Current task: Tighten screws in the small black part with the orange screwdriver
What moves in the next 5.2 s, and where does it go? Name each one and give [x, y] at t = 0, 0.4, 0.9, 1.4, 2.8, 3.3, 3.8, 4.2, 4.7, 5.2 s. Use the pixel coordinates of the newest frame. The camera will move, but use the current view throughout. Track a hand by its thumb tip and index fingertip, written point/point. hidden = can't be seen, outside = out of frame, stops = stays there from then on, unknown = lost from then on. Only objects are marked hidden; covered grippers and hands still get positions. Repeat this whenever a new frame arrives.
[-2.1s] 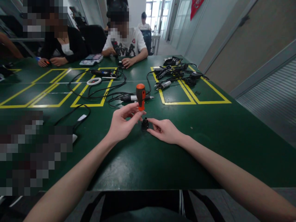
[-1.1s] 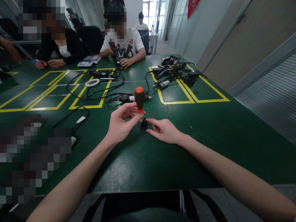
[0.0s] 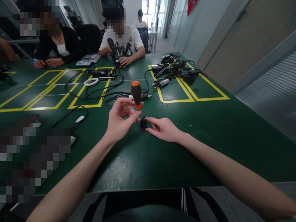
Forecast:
left hand: [145, 113]/[134, 106] [145, 115]/[138, 101] [145, 112]/[134, 105] [143, 113]/[137, 111] [143, 106]/[144, 81] [145, 89]/[136, 91] [150, 85]/[140, 96] [149, 78]/[150, 89] [150, 72]/[155, 88] [149, 74]/[144, 86]

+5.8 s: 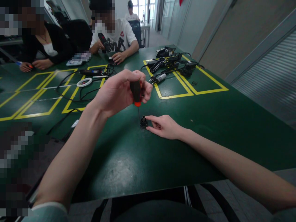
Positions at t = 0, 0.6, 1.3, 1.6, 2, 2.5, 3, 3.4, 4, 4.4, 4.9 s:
orange and black screwdriver: [137, 101] [135, 108] [136, 106] [134, 110] [136, 109] [132, 100] [133, 100] [133, 104] [134, 102] [137, 99] [140, 99]
left hand: [143, 72]/[141, 83] [153, 94]/[138, 96] [149, 74]/[143, 95] [155, 92]/[147, 102] [156, 91]/[138, 96] [146, 103]/[144, 99] [143, 105]/[147, 99] [143, 106]/[148, 100] [138, 102]/[148, 96] [143, 99]/[150, 94] [145, 99]/[153, 93]

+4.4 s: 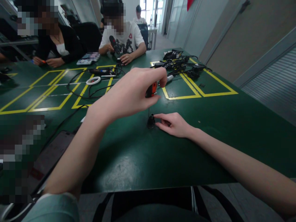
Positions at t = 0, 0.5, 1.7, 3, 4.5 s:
orange and black screwdriver: [150, 95] [152, 95] [137, 126] [139, 128] [139, 128]
small black part: [152, 121] [152, 121] [157, 124] [162, 116] [166, 119]
left hand: [153, 96]/[161, 92] [156, 97]/[163, 91] [146, 121]/[143, 118] [161, 126]/[166, 118] [160, 121]/[171, 113]
right hand: [156, 124]/[151, 119] [155, 124]/[151, 119] [152, 128]/[151, 126] [159, 120]/[166, 127] [162, 112]/[168, 122]

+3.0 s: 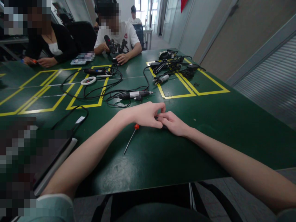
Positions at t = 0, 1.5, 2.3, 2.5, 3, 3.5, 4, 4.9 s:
orange and black screwdriver: [136, 128] [136, 128] [136, 128] [136, 128] [134, 126] [133, 112] [143, 98] [151, 98]
small black part: [159, 115] [163, 118] [159, 121] [156, 120] [155, 120] [151, 122] stops
left hand: [158, 125]/[162, 117] [157, 121]/[167, 112] [150, 121]/[154, 117] [143, 120]/[148, 118] [142, 119]/[139, 111] [139, 102]/[137, 94] [151, 86]/[140, 77] [156, 90]/[152, 80]
right hand: [156, 120]/[163, 126] [159, 111]/[164, 121] [151, 127]/[153, 120] [153, 125]/[152, 120] [151, 126]/[153, 122] [148, 130]/[151, 123] [153, 121]/[156, 116] [156, 118]/[154, 116]

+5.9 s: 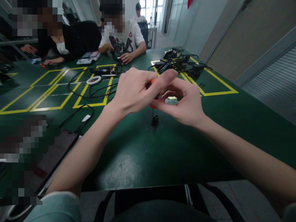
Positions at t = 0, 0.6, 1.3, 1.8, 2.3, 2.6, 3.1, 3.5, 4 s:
orange and black screwdriver: [153, 103] [159, 102] [155, 107] [156, 107] [158, 106] [154, 104] [158, 106] [160, 109] [161, 109]
small black part: [155, 121] [155, 122] [147, 125] [148, 125] [148, 124] [148, 124] [147, 126] stops
left hand: [172, 66]/[145, 95] [151, 130]/[156, 124] [154, 131]/[147, 124] [154, 131]/[150, 124] [154, 131]/[149, 123] [154, 130]/[150, 123] [154, 131]/[150, 125] [153, 130]/[149, 127] [152, 129]/[150, 125]
right hand: [148, 101]/[152, 92] [149, 109]/[151, 106] [150, 117]/[145, 111] [152, 119]/[146, 110] [153, 118]/[148, 110] [151, 115]/[148, 108] [149, 114]/[146, 111] [150, 118]/[153, 113] [147, 117]/[147, 110]

